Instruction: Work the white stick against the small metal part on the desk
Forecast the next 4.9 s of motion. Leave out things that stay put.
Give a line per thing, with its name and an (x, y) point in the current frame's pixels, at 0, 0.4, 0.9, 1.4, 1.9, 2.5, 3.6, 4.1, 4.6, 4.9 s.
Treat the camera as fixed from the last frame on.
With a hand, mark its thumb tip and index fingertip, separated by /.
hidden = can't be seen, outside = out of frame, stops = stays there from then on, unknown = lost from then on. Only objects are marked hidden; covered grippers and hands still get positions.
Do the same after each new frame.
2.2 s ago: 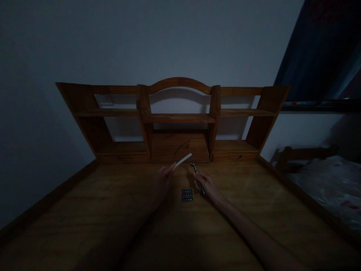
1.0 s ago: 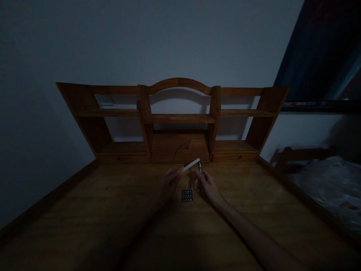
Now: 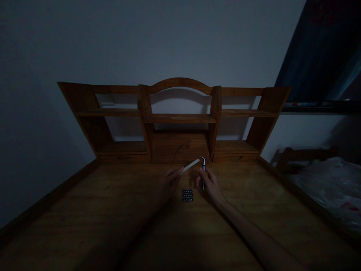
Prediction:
white stick brush with dark tip: (186, 168) (186, 167) (187, 167) (180, 163) (184, 167) (185, 169) (185, 167) (182, 168) (177, 176) (180, 180)
metal and black razor handle: (204, 175) (201, 176) (202, 176) (202, 173) (205, 168) (205, 171) (207, 168) (207, 167) (205, 170) (204, 171)
left hand: (180, 176)/(183, 167) (180, 175)/(184, 166) (179, 176)/(183, 166) (175, 172)/(178, 164) (176, 174)/(181, 166) (178, 176)/(183, 167) (178, 175)/(182, 166) (177, 174)/(180, 166) (176, 177)/(178, 178) (176, 180)/(178, 183)
right hand: (201, 169)/(199, 175) (199, 171)/(197, 178) (199, 170)/(198, 177) (199, 172)/(198, 177) (205, 170)/(204, 171) (204, 171)/(203, 171) (206, 169)/(202, 167) (207, 168)/(204, 166) (204, 170)/(201, 171) (203, 170)/(200, 172)

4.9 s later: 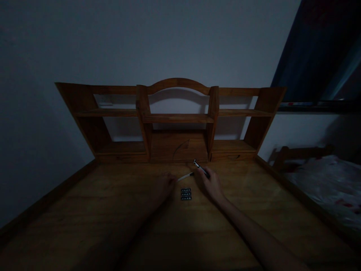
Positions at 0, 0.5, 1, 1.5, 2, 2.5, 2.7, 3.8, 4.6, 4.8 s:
metal and black razor handle: (202, 169) (201, 170) (201, 170) (201, 170) (201, 171) (201, 170) (201, 170) (195, 182) stops
small razor blade cartridge: (186, 190) (186, 190) (186, 190) (186, 190) (186, 190) (185, 186) (180, 177) (183, 183) stops
left hand: (175, 179)/(177, 182) (174, 177)/(178, 176) (190, 197)/(187, 195) (189, 198)/(187, 196) (189, 199)/(186, 195) (189, 191)/(186, 188) (180, 176)/(180, 173) (183, 181)/(183, 180) stops
right hand: (201, 169)/(198, 171) (199, 170)/(197, 172) (202, 169)/(198, 172) (201, 169)/(197, 172) (201, 170)/(197, 174) (201, 169)/(197, 173) (200, 170)/(197, 173) (190, 184)/(197, 191) stops

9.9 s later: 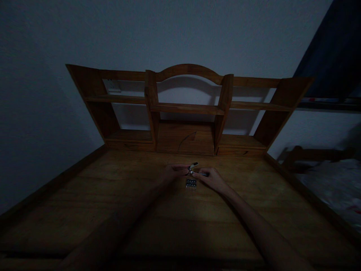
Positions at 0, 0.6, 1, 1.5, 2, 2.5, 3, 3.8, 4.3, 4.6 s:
metal and black razor handle: (200, 174) (200, 174) (201, 173) (201, 173) (201, 174) (200, 173) (200, 173) (209, 166) (196, 171) (201, 169)
small razor blade cartridge: (188, 171) (188, 172) (188, 172) (189, 172) (188, 172) (189, 170) (189, 171) (201, 152) (186, 166) (191, 164)
left hand: (189, 171)/(189, 166) (189, 172)/(191, 167) (189, 172)/(191, 166) (189, 172)/(191, 166) (189, 172)/(190, 167) (190, 172)/(191, 167) (188, 171)/(191, 167) (173, 158)/(177, 155) (181, 158)/(191, 165) (176, 155)/(191, 162)
right hand: (195, 175)/(201, 181) (195, 173)/(202, 181) (195, 172)/(202, 181) (195, 173)/(202, 181) (195, 175)/(196, 181) (195, 175)/(199, 181) (195, 173)/(197, 182) (209, 158)/(200, 166) (194, 171)/(192, 174) (197, 169)/(196, 170)

